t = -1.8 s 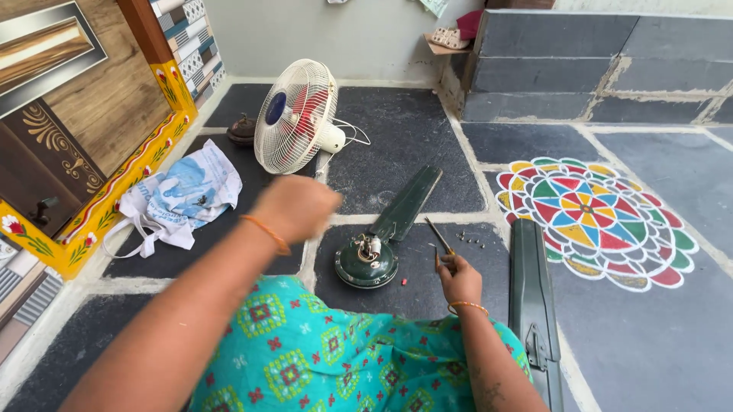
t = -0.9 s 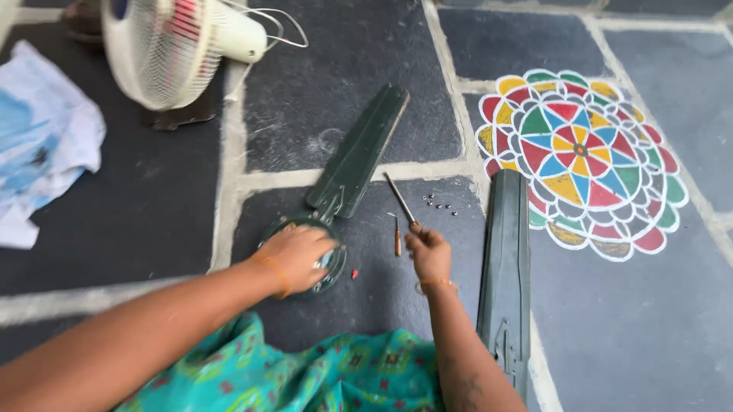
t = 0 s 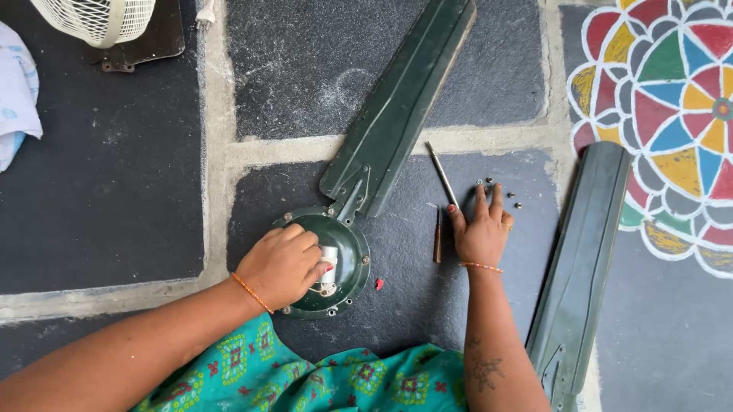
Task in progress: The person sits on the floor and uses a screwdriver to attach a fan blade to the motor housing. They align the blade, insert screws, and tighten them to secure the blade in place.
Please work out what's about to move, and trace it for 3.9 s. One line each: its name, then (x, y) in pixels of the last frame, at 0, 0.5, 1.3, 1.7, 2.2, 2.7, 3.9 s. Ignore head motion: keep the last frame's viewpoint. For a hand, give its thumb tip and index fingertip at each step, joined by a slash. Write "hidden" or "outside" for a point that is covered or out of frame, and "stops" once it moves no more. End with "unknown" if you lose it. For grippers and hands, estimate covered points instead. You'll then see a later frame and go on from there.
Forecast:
dark green ceiling fan motor with blade: (357, 183) (350, 188) (370, 194) (373, 199) (368, 204) (367, 205) (334, 203)
left hand: (326, 269)/(313, 262) (311, 274)/(310, 264) (299, 277)/(319, 260) (292, 277)/(314, 258) (278, 271)/(293, 259) (281, 274)/(295, 259) (249, 275)/(262, 256)
right hand: (449, 208)/(480, 187) (442, 203)/(461, 185) (394, 216)/(389, 211) (397, 224)/(393, 213) (392, 228)/(386, 222) (395, 234)/(389, 216) (385, 222)/(399, 191)

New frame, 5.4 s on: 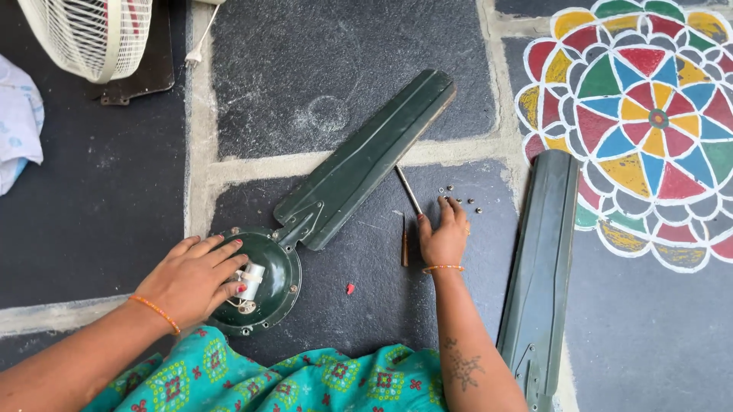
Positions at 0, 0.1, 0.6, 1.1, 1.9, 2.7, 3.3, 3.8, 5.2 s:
dark green ceiling fan motor with blade: (309, 217) (309, 217) (310, 215) (296, 225) (310, 217) stops
left hand: (239, 288)/(247, 254) (241, 288)/(247, 254) (241, 284)/(247, 255) (237, 292)/(234, 265) (241, 286)/(246, 256) stops
right hand: (423, 218)/(442, 198) (420, 217)/(441, 198) (416, 217)/(443, 197) (390, 224)/(395, 213) (407, 214)/(431, 192) (434, 215)/(433, 209) (436, 217)/(443, 221) (393, 228)/(392, 219) (389, 230)/(386, 224)

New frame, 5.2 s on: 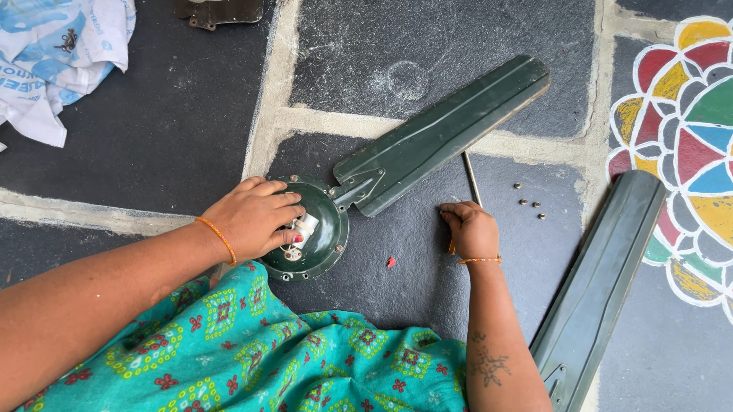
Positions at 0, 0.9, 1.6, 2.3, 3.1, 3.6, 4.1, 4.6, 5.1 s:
dark green ceiling fan motor with blade: (370, 182) (370, 182) (370, 182) (370, 182) (385, 180) (378, 193) (379, 187) (396, 169) (395, 172)
left hand: (297, 238)/(302, 210) (305, 234)/(310, 205) (311, 224)/(319, 186) (221, 212)/(212, 129) (268, 327)/(274, 277) (243, 333)/(250, 279) (252, 315)/(256, 265) (262, 228)/(256, 206) (277, 238)/(285, 200)
right hand: (445, 213)/(443, 207) (458, 207)/(462, 203) (514, 346)/(507, 342) (496, 355)/(502, 334) (491, 402)/(507, 377) outside/(501, 393) outside/(507, 403) (476, 388)/(495, 367) (392, 303)/(404, 291)

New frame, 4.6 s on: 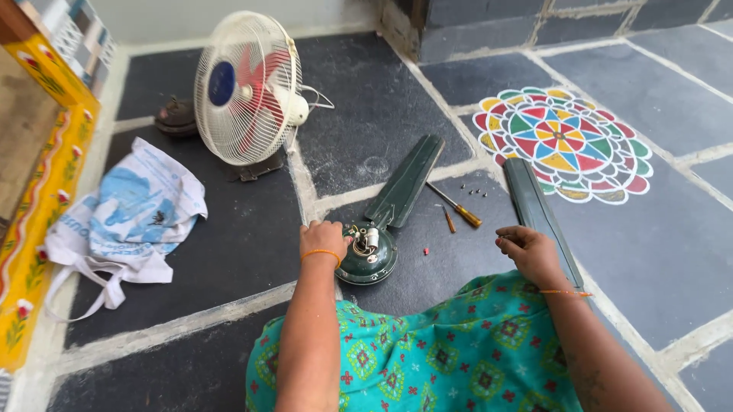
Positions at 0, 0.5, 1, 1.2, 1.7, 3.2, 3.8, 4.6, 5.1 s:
dark green ceiling fan motor with blade: (387, 213) (384, 216) (382, 217) (382, 220) (381, 217) (389, 231) (406, 247) (405, 246) (408, 240)
left hand: (350, 239)/(338, 233) (356, 249)/(351, 227) (354, 262)/(354, 230) (356, 264)/(354, 231) (359, 265)/(357, 229) (355, 265)/(357, 245) (356, 263)/(360, 246) (356, 264)/(362, 241) (355, 265)/(361, 238)
right hand: (500, 242)/(500, 233) (437, 246)/(438, 243) (379, 264)/(379, 262) (379, 262)/(379, 260) (396, 241)/(395, 242) (410, 230)/(412, 238) (420, 257)/(420, 267) (408, 262)/(404, 284) (426, 245)/(420, 240)

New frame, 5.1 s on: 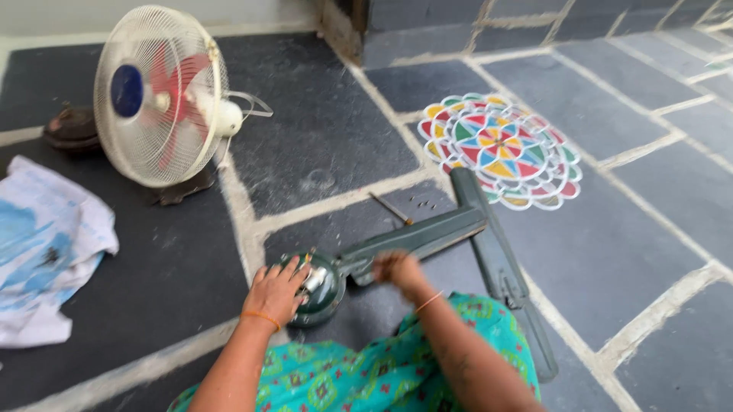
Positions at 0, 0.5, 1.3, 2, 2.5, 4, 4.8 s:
left hand: (302, 298)/(308, 266) (281, 313)/(283, 278) (310, 296)/(293, 267) (325, 279)/(302, 257) stops
right hand: (380, 265)/(373, 259) (445, 245)/(439, 237) (408, 249)/(407, 254) (354, 282)/(353, 276) (347, 284)/(343, 279) (344, 275)/(350, 267) (411, 230)/(416, 228)

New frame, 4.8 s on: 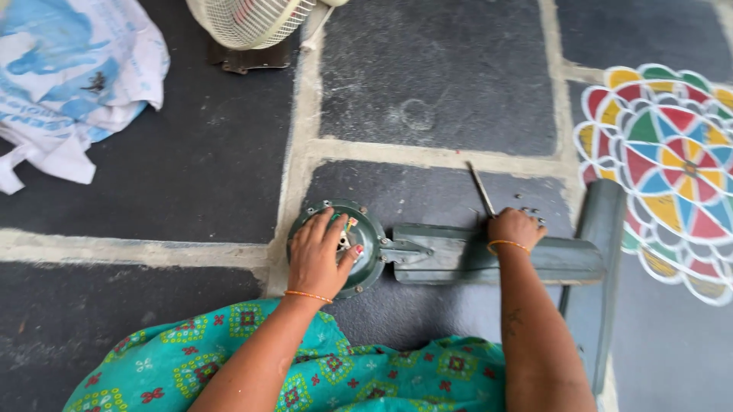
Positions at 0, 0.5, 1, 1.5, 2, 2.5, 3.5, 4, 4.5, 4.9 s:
yellow-handled screwdriver: (493, 214) (473, 188) (484, 179) (507, 151) (481, 218) (514, 273) (570, 320) (580, 349) outside outside
left hand: (358, 249)/(343, 215) (353, 246)/(345, 217) (344, 244)/(344, 222) (345, 246)/(346, 219) (362, 255)/(354, 213) (365, 276)/(355, 225) (317, 294)/(308, 250) (332, 347)/(313, 298) (212, 246)/(194, 213) outside
right hand: (497, 219)/(505, 219) (481, 195)/(485, 191) (482, 183)/(490, 183) (501, 151)/(502, 153) (482, 235)/(491, 201) (521, 277)/(525, 266) (564, 288)/(572, 279) (565, 309)/(573, 295) (603, 354)/(610, 335) outside

